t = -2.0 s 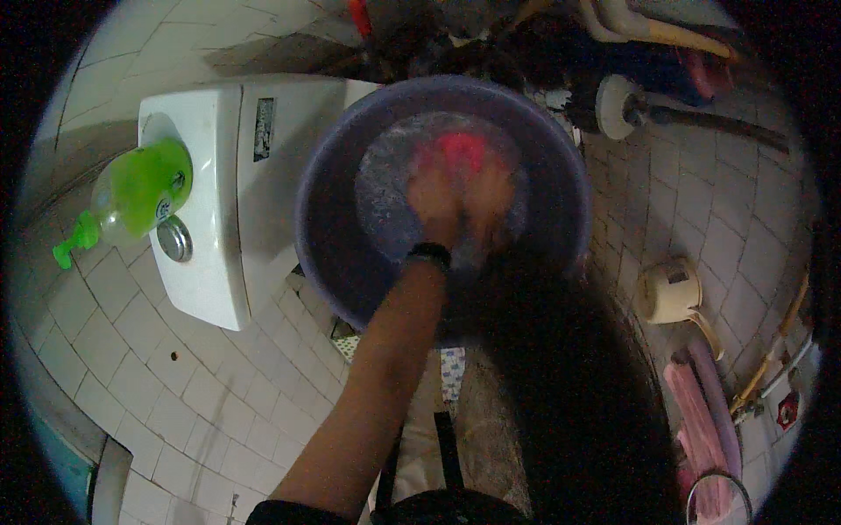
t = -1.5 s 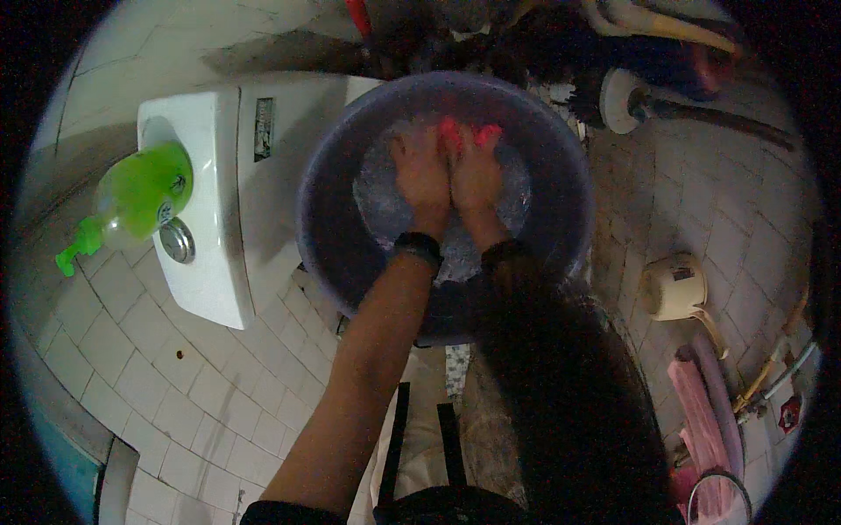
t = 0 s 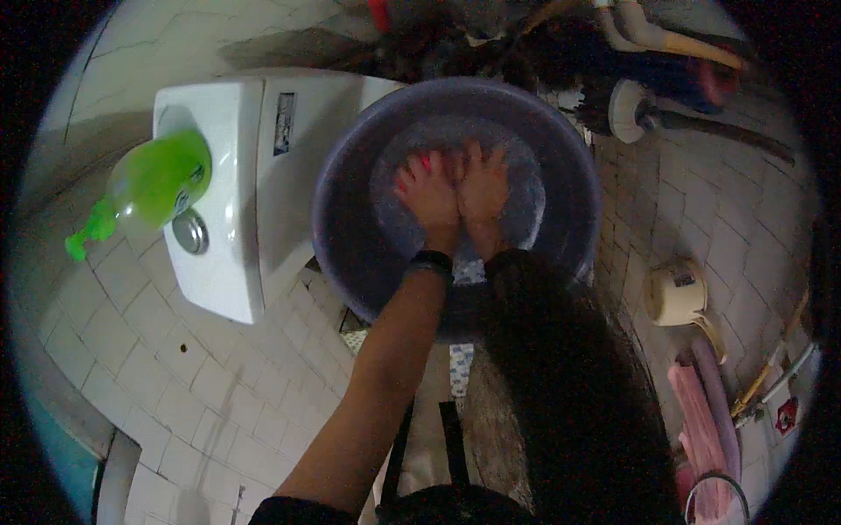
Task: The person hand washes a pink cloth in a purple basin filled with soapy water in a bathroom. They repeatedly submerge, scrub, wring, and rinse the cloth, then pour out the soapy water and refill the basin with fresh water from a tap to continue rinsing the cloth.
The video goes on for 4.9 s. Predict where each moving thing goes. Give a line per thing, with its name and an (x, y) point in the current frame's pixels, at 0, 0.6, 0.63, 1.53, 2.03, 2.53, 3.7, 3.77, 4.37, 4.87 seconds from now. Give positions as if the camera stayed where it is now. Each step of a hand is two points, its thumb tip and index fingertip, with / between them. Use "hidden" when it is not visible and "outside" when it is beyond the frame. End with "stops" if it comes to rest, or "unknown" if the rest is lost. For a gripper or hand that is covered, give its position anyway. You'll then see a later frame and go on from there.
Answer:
pink cloth: (431, 163) (461, 197) (463, 203) (538, 468) outside outside hidden hidden hidden hidden
left hand: (445, 166)/(430, 157) (408, 191)/(413, 164) (402, 194)/(410, 169) (389, 412)/(416, 408) (503, 486)/(555, 522) outside unknown
right hand: (458, 153)/(474, 140) (521, 204)/(516, 185) (526, 212)/(521, 195) (686, 510)/(713, 485) outside unknown

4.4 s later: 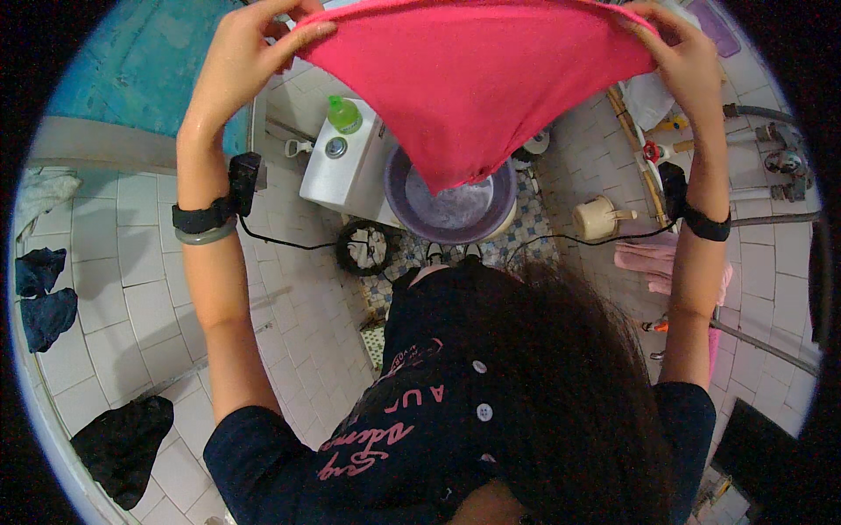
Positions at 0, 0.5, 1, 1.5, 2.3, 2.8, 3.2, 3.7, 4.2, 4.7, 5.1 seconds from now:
pink cloth: (467, 79) (470, 73) (452, 206) (456, 136) (447, 185) (457, 106) (455, 150) (449, 180) (449, 114) (447, 189) (442, 106)
left hand: (336, 19)/(312, 29) (209, 28)/outside (398, 229)/(394, 222) (338, 119)/(333, 116) (394, 202)/(398, 198) (299, 80)/(305, 68) (349, 153)/(353, 145) (376, 178)/(379, 174) (277, 110)/(286, 96) (388, 194)/(393, 189) (277, 77)/(284, 65)
right hand: (631, 20)/(625, 10) (664, 7)/outside (510, 212)/(508, 206) (567, 96)/(561, 86) (497, 179)/(496, 175) (606, 62)/(599, 46) (554, 126)/(553, 118) (521, 156)/(521, 155) (619, 76)/(610, 62) (502, 171)/(502, 167) (605, 51)/(597, 33)

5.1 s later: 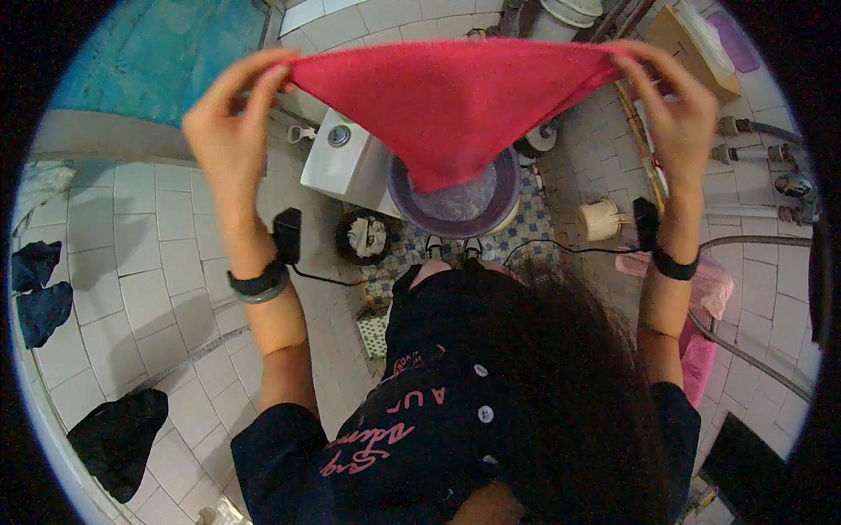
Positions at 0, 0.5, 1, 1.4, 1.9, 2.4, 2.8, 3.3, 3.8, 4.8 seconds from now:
pink cloth: (452, 104) (453, 159) (455, 135) (461, 89) (452, 176) (456, 63) (457, 173) (455, 166) (462, 101) (453, 173)
left hand: (279, 66)/(288, 53) (374, 152)/(379, 149) (346, 109)/(342, 103) (270, 58)/(279, 45) (388, 169)/(393, 165) (203, 40)/(216, 17) (378, 174)/(383, 168) (370, 159)/(373, 152) (277, 79)/(286, 67) (413, 161)/(416, 161)
right hand: (626, 58)/(619, 39) (530, 149)/(528, 146) (559, 98)/(558, 95) (641, 55)/(632, 35) (507, 144)/(506, 142) (696, 29)/(689, 7) (542, 154)/(542, 147) (540, 137)/(540, 132) (646, 54)/(635, 39) (485, 165)/(488, 163)

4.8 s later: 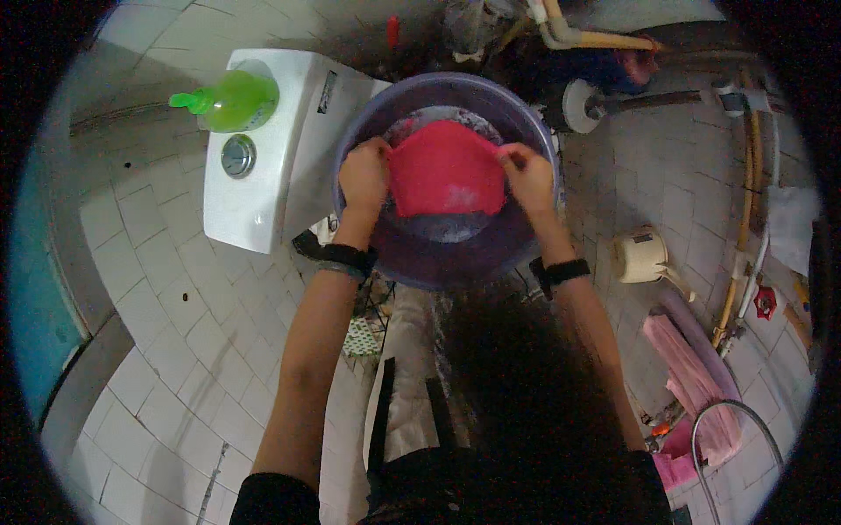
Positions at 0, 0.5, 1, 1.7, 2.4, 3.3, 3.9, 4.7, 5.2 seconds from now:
pink cloth: (447, 171) (445, 173) (444, 201) (475, 204) (459, 200) (455, 198) (446, 214) (421, 187) (440, 246)
left hand: (380, 152)/(385, 149) (433, 190)/(441, 155) (437, 198)/(431, 187) (450, 173)/(450, 155) (474, 246)/(477, 196) (444, 189)/(462, 217) (462, 237)/(451, 234) (411, 211)/(400, 177) (550, 278)/(562, 258)
right hand: (499, 160)/(503, 154) (463, 194)/(456, 157) (468, 203)/(469, 183) (465, 191)/(468, 171) (462, 178)/(445, 177) (495, 154)/(456, 141) (450, 161)/(452, 174) (599, 273)/(580, 239) (623, 401)/(636, 406)

